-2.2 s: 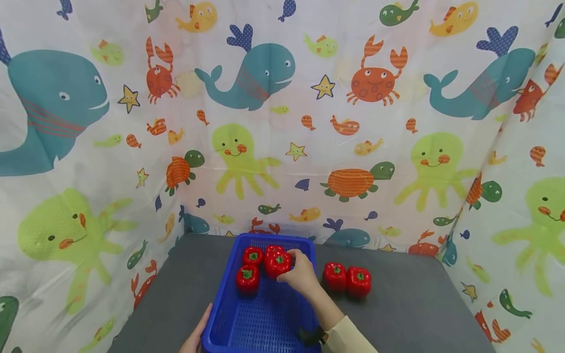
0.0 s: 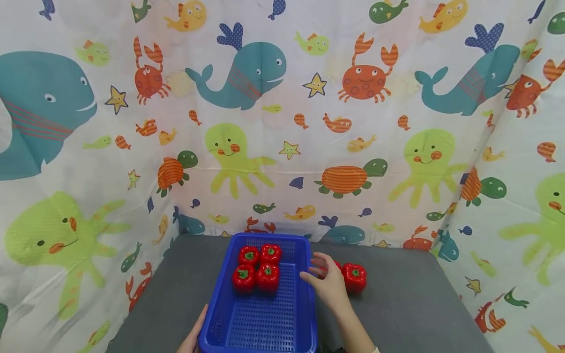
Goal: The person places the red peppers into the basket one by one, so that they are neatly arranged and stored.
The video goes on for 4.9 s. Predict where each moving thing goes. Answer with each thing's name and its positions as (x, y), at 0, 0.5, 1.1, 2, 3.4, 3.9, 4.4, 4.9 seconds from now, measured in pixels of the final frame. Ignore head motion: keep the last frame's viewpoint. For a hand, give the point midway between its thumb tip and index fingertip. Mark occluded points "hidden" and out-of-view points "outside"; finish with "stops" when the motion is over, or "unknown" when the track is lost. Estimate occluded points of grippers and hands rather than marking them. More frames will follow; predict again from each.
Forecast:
red bell pepper: (355, 277) (355, 277) (353, 276) (352, 275) (351, 266) (332, 261) (303, 264) (271, 275)
right hand: (310, 262) (348, 268) (357, 275) (359, 275) (356, 266) (337, 261) (308, 264) (277, 272)

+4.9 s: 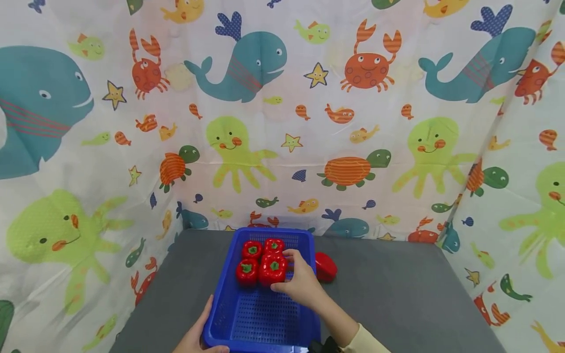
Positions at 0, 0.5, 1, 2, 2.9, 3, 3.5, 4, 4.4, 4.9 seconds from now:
red bell pepper: (274, 270) (253, 281) (245, 295) stops
right hand: (279, 267) (256, 279) (251, 295) (250, 292) (293, 273) (299, 267) (329, 254) (321, 259) (323, 261) (333, 267)

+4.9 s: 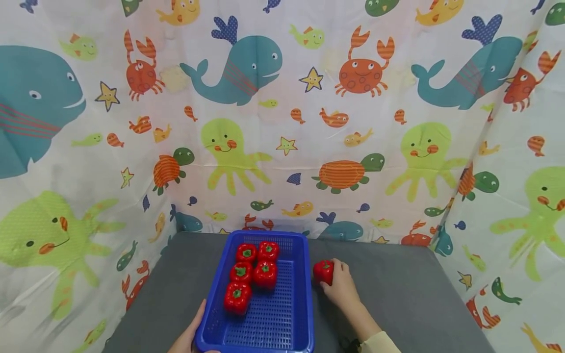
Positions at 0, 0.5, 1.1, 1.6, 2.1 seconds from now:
red bell pepper: (324, 272) (330, 274) (308, 266) (279, 285) (267, 294)
right hand: (327, 269) (334, 271) (312, 266) (283, 285) (272, 295)

